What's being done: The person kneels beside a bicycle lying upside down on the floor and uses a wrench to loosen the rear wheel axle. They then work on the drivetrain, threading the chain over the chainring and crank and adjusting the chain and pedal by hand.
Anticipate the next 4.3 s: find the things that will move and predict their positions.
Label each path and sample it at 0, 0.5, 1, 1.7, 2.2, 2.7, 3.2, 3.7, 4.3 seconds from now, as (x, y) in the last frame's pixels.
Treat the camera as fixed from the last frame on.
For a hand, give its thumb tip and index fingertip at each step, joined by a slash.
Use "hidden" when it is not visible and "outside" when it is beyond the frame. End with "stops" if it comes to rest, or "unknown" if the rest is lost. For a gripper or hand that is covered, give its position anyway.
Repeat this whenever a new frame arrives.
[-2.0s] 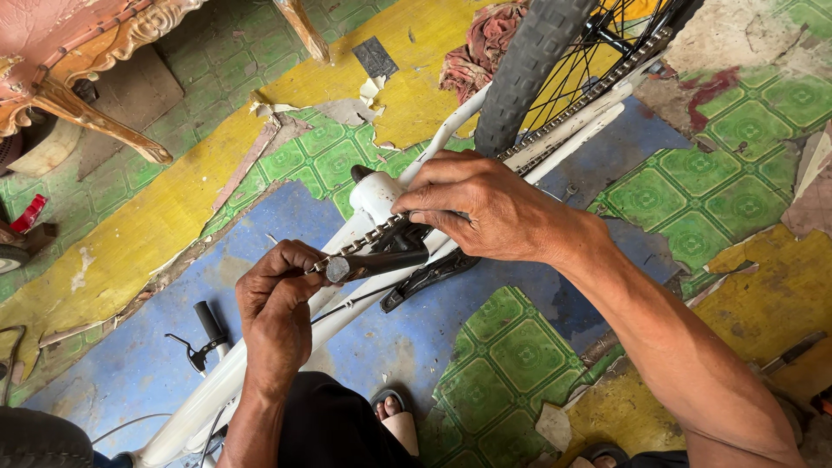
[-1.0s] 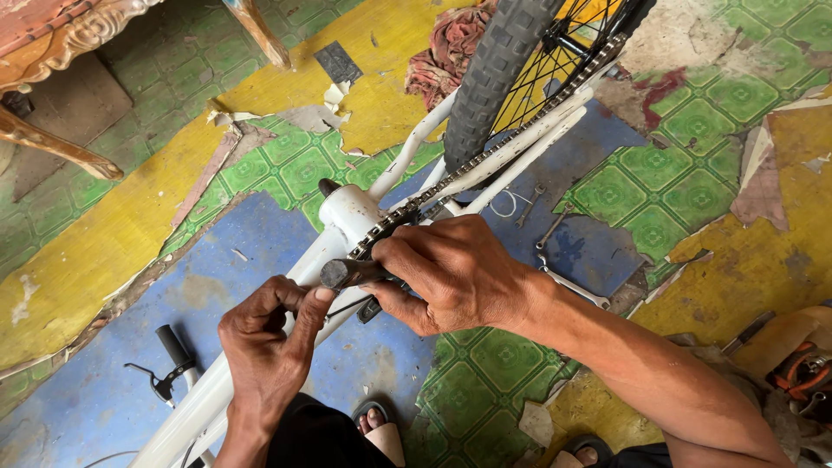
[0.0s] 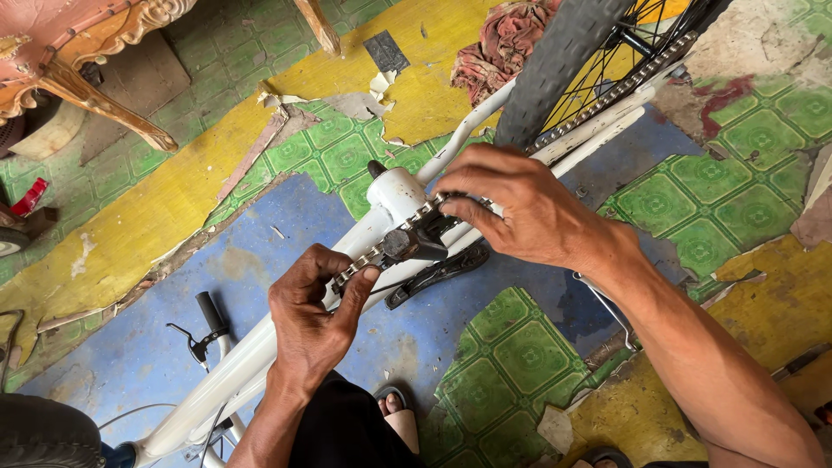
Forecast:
metal bicycle chain: (536, 146) (537, 144) (524, 152) (524, 154) (523, 154) (521, 156) (524, 156) (524, 153) (539, 147)
left hand: (374, 271)/(356, 277) (379, 271)/(366, 265) (376, 267)/(364, 258) (383, 270)/(374, 254) (389, 281)/(370, 253) (384, 279)/(372, 253) (377, 276)/(363, 254) (372, 264)/(356, 253) (376, 217)/(365, 205)
right hand: (443, 214)/(435, 193) (441, 199)/(438, 181) (427, 215)/(420, 194) (428, 212)/(422, 193) (427, 215)/(421, 193) (426, 216)/(418, 195) (425, 217)/(418, 197) (429, 215)/(422, 196) (423, 208)/(419, 187)

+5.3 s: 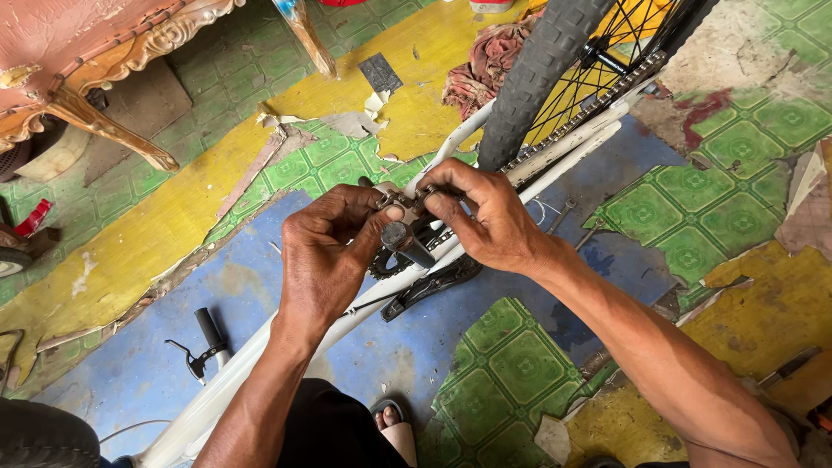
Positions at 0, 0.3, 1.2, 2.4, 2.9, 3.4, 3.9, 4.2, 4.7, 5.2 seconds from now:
metal bicycle chain: (515, 160) (521, 157) (525, 151) (526, 150) (526, 151) (517, 158) (514, 159) (509, 160) (512, 164) (498, 168)
black crank arm: (411, 248) (411, 248) (411, 248) (411, 248) (411, 248) (411, 248) (385, 274) stops
left hand: (392, 216)/(387, 209) (403, 218)/(400, 208) (363, 258)/(377, 239) (373, 264)/(384, 242) (391, 245)/(393, 238) (395, 244)/(400, 214) (393, 246)/(406, 217) (391, 251)/(387, 232) (391, 248)/(375, 237) (391, 251)/(373, 238)
right hand: (428, 201)/(424, 196) (443, 183)/(434, 180) (459, 166)/(447, 161) (454, 167)/(441, 161) (443, 180)/(434, 169) (424, 198)/(416, 192) (415, 203)/(410, 194) (408, 214)/(393, 194) (427, 229)/(423, 198) (415, 228)/(410, 216)

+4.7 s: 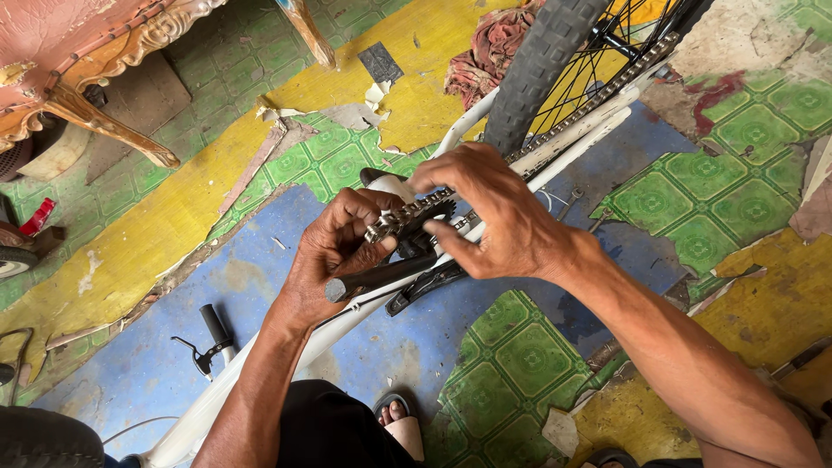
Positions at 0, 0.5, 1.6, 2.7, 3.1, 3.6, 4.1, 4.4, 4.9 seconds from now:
metal bicycle chain: (517, 155) (503, 160) (507, 161) (504, 165) (513, 155) (514, 158) (509, 161) stops
left hand: (394, 244)/(377, 233) (394, 247)/(375, 234) (396, 242)/(391, 229) (391, 260)/(375, 228) (386, 248)/(372, 246) (373, 271)/(374, 241) (389, 255)/(383, 244) (383, 257)/(377, 249) (383, 258)/(377, 233)
right hand: (430, 224)/(426, 192) (418, 223)/(413, 211) (425, 227)/(412, 219) (425, 231)/(410, 221) (429, 231)/(412, 224) (443, 231)/(404, 231) (441, 226)/(410, 228) (441, 230)/(405, 235) (438, 232)/(403, 234)

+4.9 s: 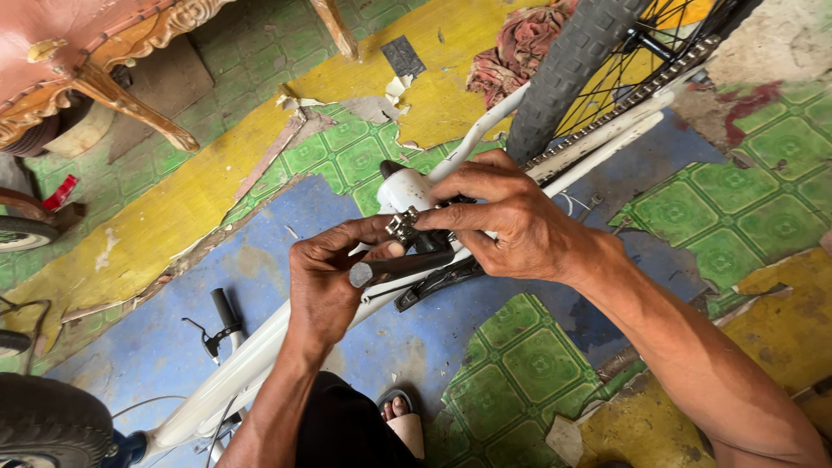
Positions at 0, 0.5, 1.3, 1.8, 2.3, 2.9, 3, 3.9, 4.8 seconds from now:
metal bicycle chain: (533, 162) (532, 159) (514, 159) (508, 155) (480, 153) (476, 158) (477, 160) (515, 161) (528, 160)
black crank arm: (406, 265) (399, 267) (378, 267) (372, 265) (376, 295) stops
left hand: (397, 252)/(393, 226) (390, 255)/(401, 223) (359, 254)/(373, 219) (341, 251)/(347, 215) (307, 258)/(309, 225) (309, 257)/(310, 225) (313, 257)/(316, 226) (359, 265)/(362, 232) (391, 260)/(386, 234)
right hand: (455, 229)/(420, 229) (430, 222)/(426, 211) (407, 227)/(413, 179) (397, 223)/(394, 210) (395, 219)/(394, 236) (389, 226)/(392, 237) (392, 224)/(391, 234) (411, 233)/(395, 220) (423, 245)/(399, 217)

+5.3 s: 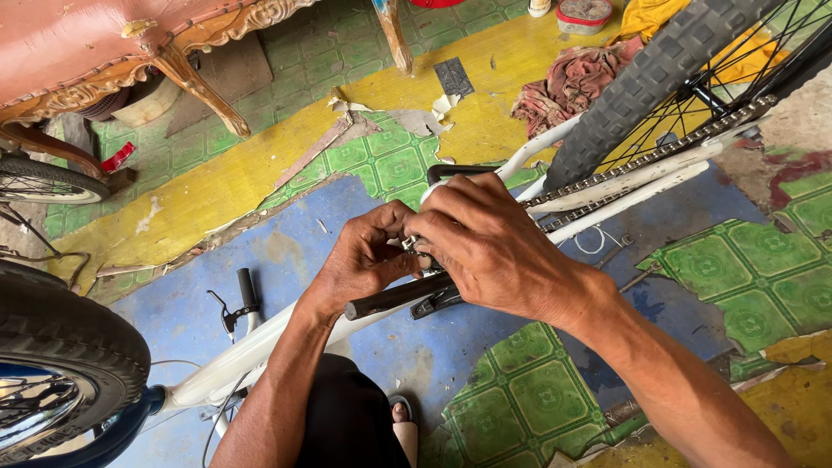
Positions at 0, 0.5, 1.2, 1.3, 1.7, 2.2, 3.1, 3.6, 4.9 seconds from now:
metal bicycle chain: (553, 195) (561, 192) (571, 190) (572, 191) (565, 191) (565, 189) (581, 186) (585, 183) (566, 188)
left hand: (426, 262)/(423, 241) (425, 258)/(430, 242) (423, 254)/(432, 238) (421, 253)/(432, 237) (423, 254)/(429, 241) (410, 253)/(418, 240) (422, 247)/(420, 246) (426, 254)/(423, 241) (376, 246)/(369, 240)
right hand: (429, 247)/(412, 228) (439, 240)/(428, 227) (464, 245)/(449, 233) (463, 245)/(450, 232) (462, 244)/(456, 223) (459, 248)/(443, 238) (461, 233)/(455, 230) (453, 239)/(447, 227) (446, 234)/(432, 230)

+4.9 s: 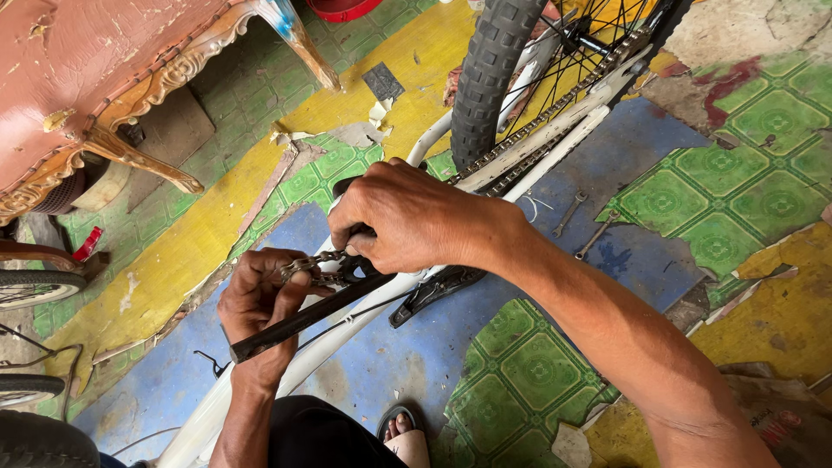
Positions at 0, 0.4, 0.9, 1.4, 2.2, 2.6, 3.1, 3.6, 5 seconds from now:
metal bicycle chain: (468, 170) (504, 142) (496, 150) (482, 147) (471, 158) (469, 157) (469, 157) (478, 163) (454, 178)
left hand: (303, 274)/(295, 270) (301, 281)/(296, 275) (308, 279)/(301, 277) (306, 275)/(303, 273) (319, 265)/(314, 260) (324, 264)/(318, 259) (327, 260)/(318, 253) (326, 260)/(319, 254) (318, 263)/(323, 250)
right hand: (358, 247)/(344, 246) (376, 201)/(361, 193) (393, 227)/(379, 209) (377, 223)/(362, 211) (384, 240)/(363, 231) (393, 235)/(357, 230) (392, 236)/(357, 226) (391, 234)/(364, 224) (341, 271)/(365, 257)

